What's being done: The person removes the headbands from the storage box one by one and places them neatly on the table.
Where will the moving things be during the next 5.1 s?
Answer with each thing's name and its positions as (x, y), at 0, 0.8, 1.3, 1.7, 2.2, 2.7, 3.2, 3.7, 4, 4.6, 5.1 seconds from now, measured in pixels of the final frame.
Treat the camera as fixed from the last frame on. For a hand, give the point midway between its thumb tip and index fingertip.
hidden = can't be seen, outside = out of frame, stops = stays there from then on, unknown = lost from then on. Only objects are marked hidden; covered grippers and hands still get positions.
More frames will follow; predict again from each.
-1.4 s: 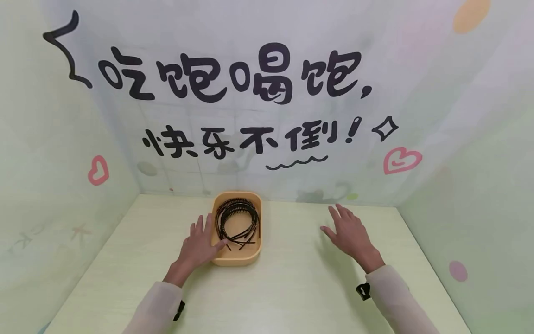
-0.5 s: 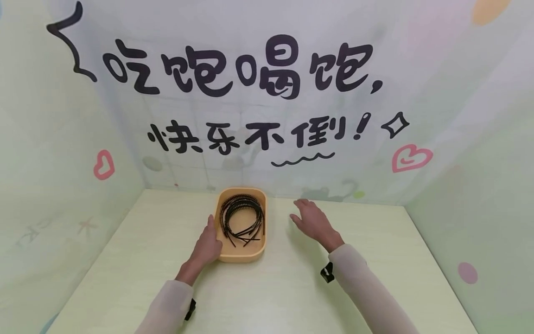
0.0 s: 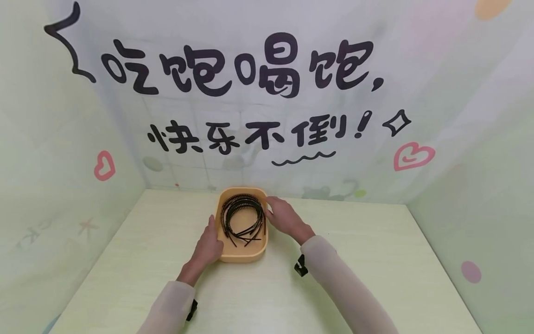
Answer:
black toothed headband: hidden hidden (244, 220) (243, 219) (246, 216) (264, 210) (279, 204) (287, 208) (289, 212) stops
right hand: (257, 205) (249, 209) (250, 211) (251, 211) (258, 211) (273, 204) (287, 202) (296, 207) stops

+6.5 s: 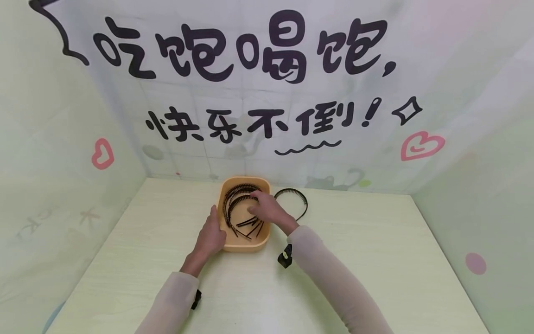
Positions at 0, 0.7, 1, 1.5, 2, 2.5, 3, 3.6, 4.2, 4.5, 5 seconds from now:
black toothed headband: (245, 215) (244, 217) (241, 220) (240, 220) (244, 209) (262, 200) (289, 197) (309, 199) (320, 203) (324, 205) (326, 207)
right hand: (242, 201) (241, 201) (242, 206) (243, 208) (254, 201) (272, 193) (298, 193) (317, 196) (328, 198) (332, 200) (334, 200)

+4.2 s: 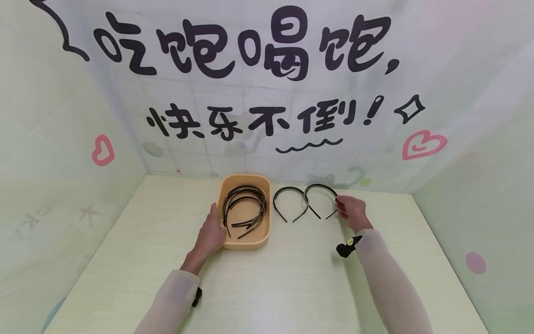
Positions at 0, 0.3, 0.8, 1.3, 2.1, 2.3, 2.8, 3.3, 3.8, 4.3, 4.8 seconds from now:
right hand: (329, 197) (333, 198) (335, 199) (336, 200) (336, 200) (328, 194) (291, 190) (262, 193) (245, 194) (241, 196) (245, 193)

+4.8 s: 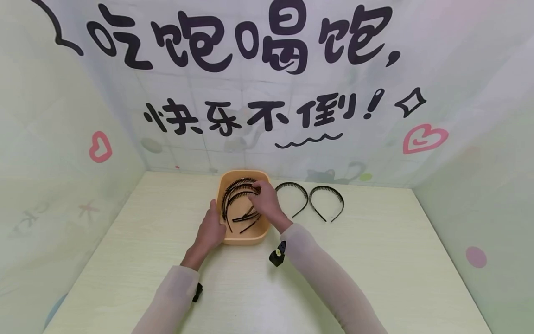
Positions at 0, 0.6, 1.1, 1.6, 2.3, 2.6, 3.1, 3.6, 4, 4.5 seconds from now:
wide black toothed headband: (242, 199) (242, 198) (243, 199) (255, 199) (299, 194) (313, 196) (330, 199) (347, 200) (358, 202) (365, 204)
right hand: (244, 189) (244, 188) (252, 186) (267, 187) (311, 184) (324, 186) (341, 190) (355, 192) (365, 195) (373, 196)

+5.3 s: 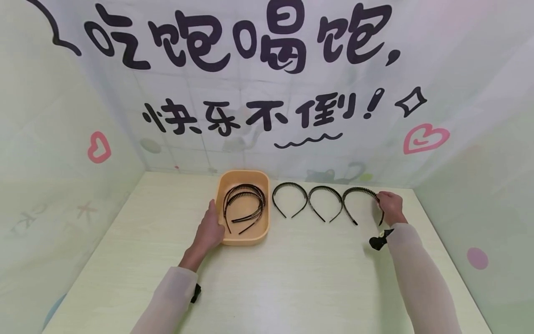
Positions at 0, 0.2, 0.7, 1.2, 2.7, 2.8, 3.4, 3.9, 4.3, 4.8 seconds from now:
right hand: (370, 193) (370, 193) (369, 189) (346, 182) (254, 202) (251, 201) (239, 205) (242, 199) stops

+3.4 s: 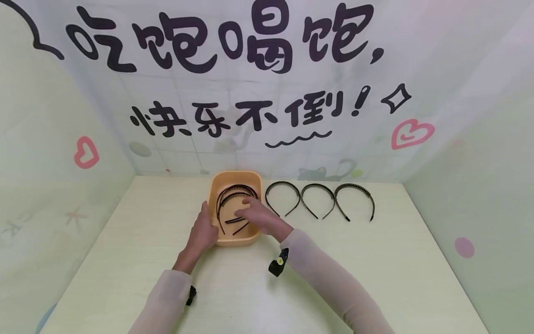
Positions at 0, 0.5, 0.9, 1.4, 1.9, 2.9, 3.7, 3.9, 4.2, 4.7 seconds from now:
black toothed headband: (236, 212) (234, 206) (231, 208) (234, 209) (239, 214) (268, 213) (284, 225) (285, 226) (285, 233) (283, 238)
right hand: (231, 206) (235, 200) (234, 201) (235, 198) (242, 196) (275, 198) (294, 217) (296, 220) (296, 225) (295, 229)

